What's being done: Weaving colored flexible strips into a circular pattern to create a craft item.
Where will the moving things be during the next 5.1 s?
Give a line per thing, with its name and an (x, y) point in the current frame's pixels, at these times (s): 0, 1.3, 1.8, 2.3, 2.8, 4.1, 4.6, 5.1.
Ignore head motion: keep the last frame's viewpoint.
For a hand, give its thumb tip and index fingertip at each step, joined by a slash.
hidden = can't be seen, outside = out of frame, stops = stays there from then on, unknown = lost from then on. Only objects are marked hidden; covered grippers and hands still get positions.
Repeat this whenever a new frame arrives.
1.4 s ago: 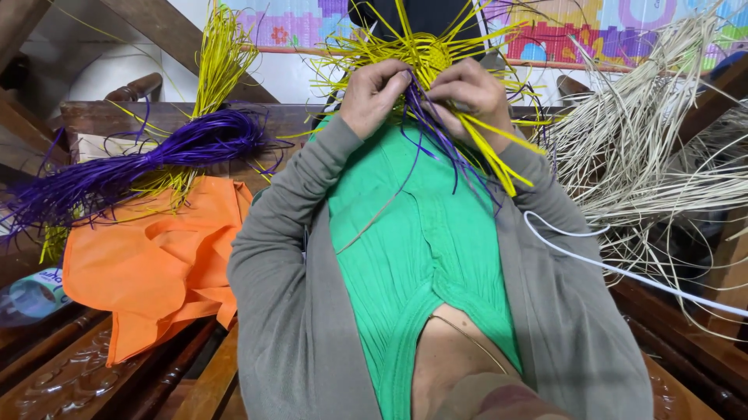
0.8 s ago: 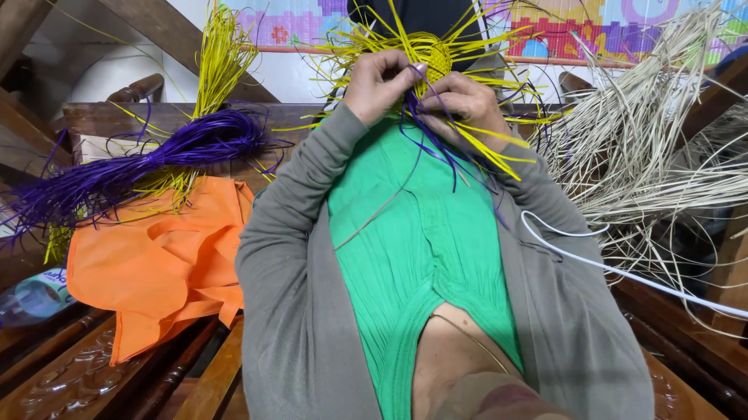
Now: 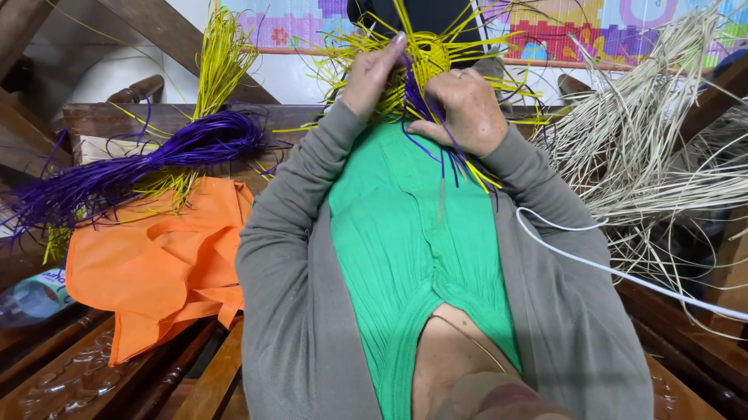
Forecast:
yellow woven circular craft piece: (425, 55) (408, 54) stops
single dark purple strip: (403, 49) hidden hidden (240, 58) (382, 27) hidden hidden (484, 18)
right hand: (403, 132)/(435, 109) (398, 117)/(417, 107) (405, 126)/(420, 113) (401, 118)/(420, 107) (399, 116)/(421, 102) unknown

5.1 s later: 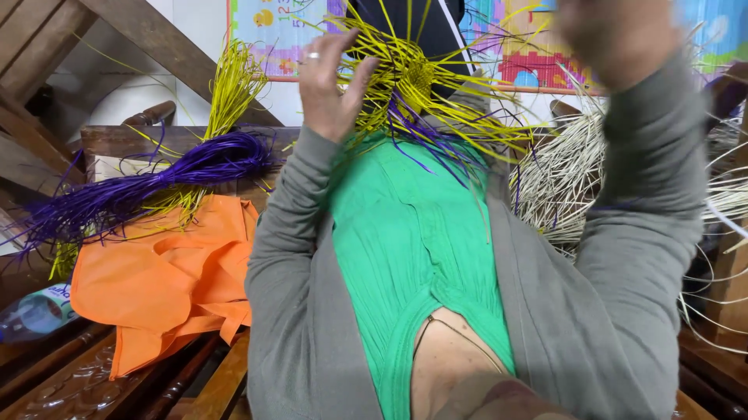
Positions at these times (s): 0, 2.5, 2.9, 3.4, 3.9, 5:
single dark purple strip: (479, 41) (514, 36) (450, 69) (457, 77) (489, 66) (389, 57)
left hand: (374, 59)/(360, 39) (290, 99)/(292, 104) (415, 97)/(415, 98) (414, 105)/(413, 111) (353, 101)/(355, 103) (340, 53)/(343, 53)
right hand: (548, 8)/(532, 16) outside (447, 69)/(457, 66) (466, 68)/(465, 69) (576, 57)/(576, 63) (408, 64)/(421, 75)

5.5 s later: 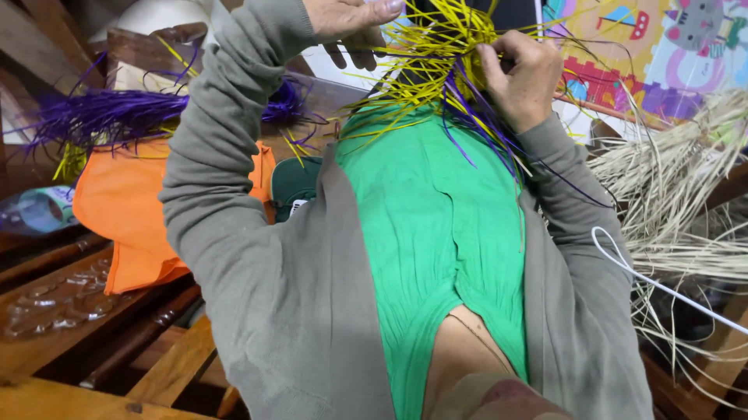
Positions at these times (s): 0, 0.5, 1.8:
yellow woven circular craft piece: (465, 58) (469, 50) (508, 66)
single dark purple strip: (450, 49) (465, 51) (478, 60)
right hand: (480, 43)/(491, 59) (480, 45)/(491, 62) (514, 64)/(529, 68)

